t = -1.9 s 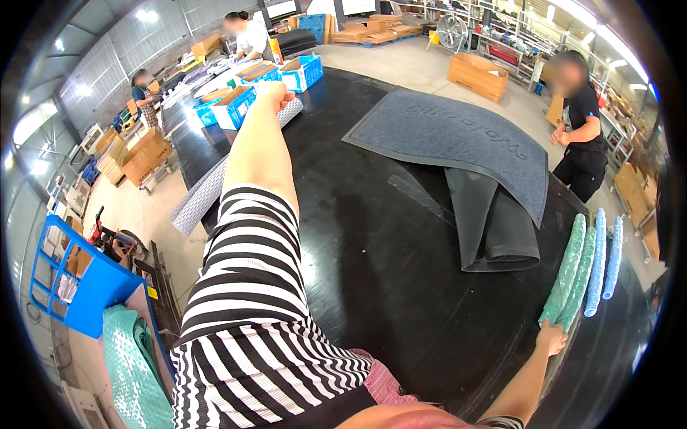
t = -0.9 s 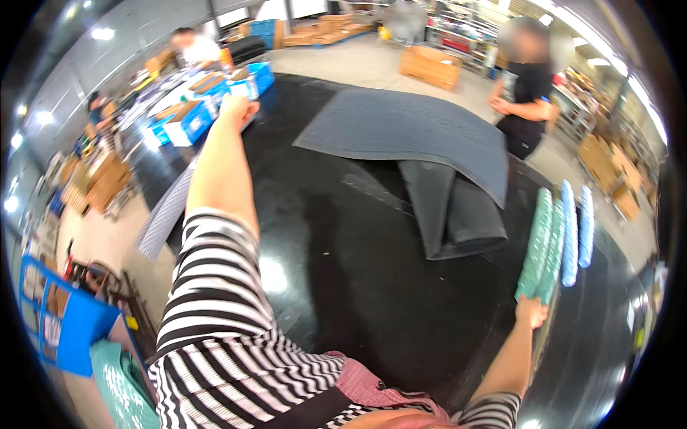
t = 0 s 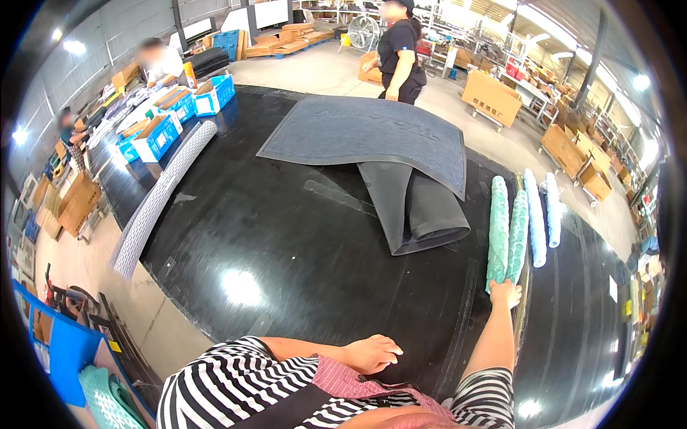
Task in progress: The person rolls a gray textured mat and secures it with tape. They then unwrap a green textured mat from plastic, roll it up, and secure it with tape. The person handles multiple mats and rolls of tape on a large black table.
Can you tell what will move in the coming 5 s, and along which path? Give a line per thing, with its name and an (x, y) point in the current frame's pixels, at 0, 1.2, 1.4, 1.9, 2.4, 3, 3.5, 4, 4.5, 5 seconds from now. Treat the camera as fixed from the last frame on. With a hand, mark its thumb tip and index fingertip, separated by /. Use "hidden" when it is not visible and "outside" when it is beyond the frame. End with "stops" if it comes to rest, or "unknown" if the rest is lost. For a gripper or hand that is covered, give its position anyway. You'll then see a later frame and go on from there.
left hand: (387, 364)/(394, 362) (289, 381)/(300, 376) (228, 362)/(240, 353) (140, 343)/(144, 334) (121, 334)/(123, 333) (94, 271)/(96, 265) (97, 249)/(101, 245) (94, 208)/(96, 204) (109, 179)/(110, 176) (110, 181)/(112, 179)
right hand: (493, 284)/(505, 285) (338, 351)/(349, 338) (286, 338)/(293, 324) (138, 217)/(137, 192) (118, 146)/(119, 132) (119, 227)/(123, 216) (133, 157)/(136, 152) (150, 116)/(157, 108) (143, 125)/(149, 126) (136, 128)/(142, 128)

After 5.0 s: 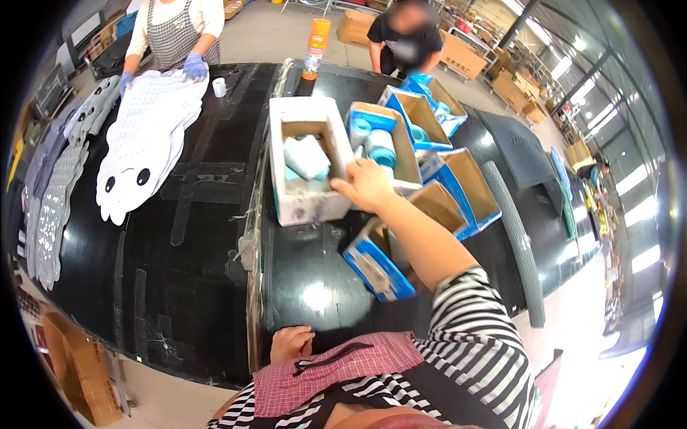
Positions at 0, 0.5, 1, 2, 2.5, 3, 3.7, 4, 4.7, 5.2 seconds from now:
open blue cardboard box with thread spool: (397, 249) (391, 224) (422, 221) (442, 249) stops
left hand: (309, 341)/(312, 335) (304, 336)/(306, 331) (363, 379)/(363, 373) (377, 428)/(368, 425) outside (348, 415)/(341, 405) (483, 339)/(499, 327) (479, 325)/(501, 306) (492, 331)/(506, 308) (428, 396)/(436, 387)
right hand: (334, 185)/(352, 181) (366, 270)/(372, 239) (445, 246)/(449, 225) (424, 316)/(424, 294) (421, 331)/(421, 311) (456, 386)/(466, 373) (448, 401)/(452, 400) (403, 381)/(404, 378) (381, 392)/(380, 389) (400, 400)/(402, 396)

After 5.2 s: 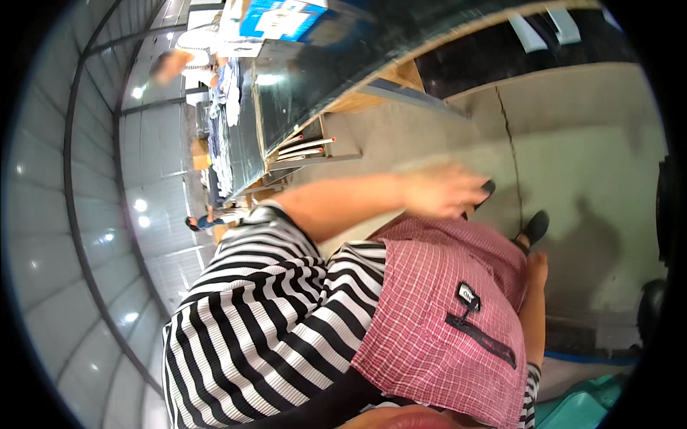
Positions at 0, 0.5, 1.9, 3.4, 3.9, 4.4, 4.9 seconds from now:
left hand: (456, 213)/(480, 199) (406, 273)/(411, 254) (249, 77)/(249, 60) (191, 92)/(182, 93) (200, 89)/(195, 89) (191, 67)/(188, 62) unknown
right hand: (528, 251)/(535, 246) (571, 189)/(579, 178) (559, 254)/(576, 249) (589, 99)/(594, 98) (554, 77)/(562, 79) (637, 226)/(641, 225) unknown

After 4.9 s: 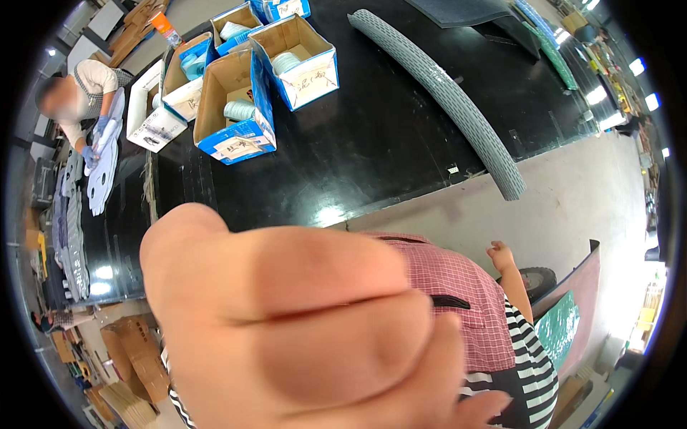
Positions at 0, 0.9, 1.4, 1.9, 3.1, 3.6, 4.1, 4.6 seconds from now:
rolled gray textured mat: (449, 94) (444, 109) (367, 93) (388, 68) stops
rolled green textured mat: (555, 61) (555, 61) (555, 61) (555, 61) (555, 61) (567, 69) (596, 75) (602, 83)
left hand: (420, 374)/(467, 366) (468, 114)/(423, 97) (383, 97)/(344, 80) (465, 103)/(452, 79) (568, 91)/(571, 89) (577, 91)/(581, 89) (616, 82)/(618, 74) (624, 91)/(630, 80)

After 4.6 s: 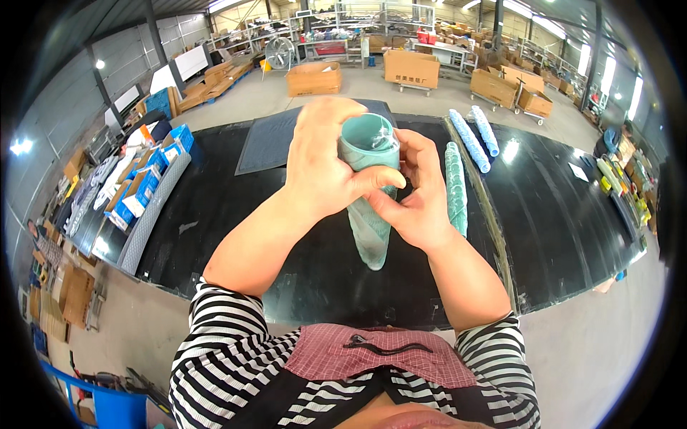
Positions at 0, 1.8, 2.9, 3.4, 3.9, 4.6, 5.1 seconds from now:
rolled green textured mat: (370, 193) (353, 235) (319, 196) (339, 193) (344, 207) (352, 209) (363, 205)
clear plastic sleeve: (370, 214) (327, 243) (304, 197) (318, 186) (325, 204) (336, 212) (348, 220)
left hand: (398, 180)/(364, 115) (383, 186)/(358, 164) (280, 123)/(284, 117) (324, 154)/(305, 121) (329, 189)/(297, 151) (322, 154)/(293, 113) (346, 163)/(327, 174)
right hand: (362, 194)/(391, 135) (352, 197)/(372, 162) (320, 153)/(343, 127) (345, 143)/(349, 116) (364, 163)/(335, 116) (389, 165)/(381, 154) (376, 163)/(381, 123)

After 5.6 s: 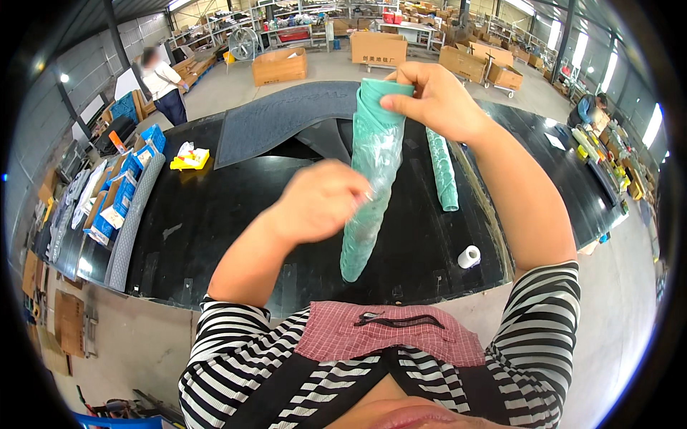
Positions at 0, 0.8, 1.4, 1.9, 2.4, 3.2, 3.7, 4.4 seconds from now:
rolled green textured mat: (374, 177) (381, 172) (410, 155) (397, 205) (384, 229) (368, 240) (328, 236) (326, 256)
clear plastic sleeve: (368, 204) (336, 257) (206, 335) (176, 369) (218, 367) (268, 370) (278, 355) (310, 305)
left hand: (356, 203)/(345, 208) (304, 332)/(307, 333) (185, 400)/(185, 400) (158, 405)/(158, 406) (201, 377)/(207, 380) (237, 360)/(231, 368) (304, 298)/(304, 283) (322, 265)/(313, 252)
right hand: (378, 111)/(406, 103) (428, 85)/(435, 82) (509, 107)/(506, 106) (478, 210)/(474, 214) (456, 275)/(454, 286) (390, 260)/(402, 240) (379, 256)/(372, 228) (370, 271)/(354, 244)

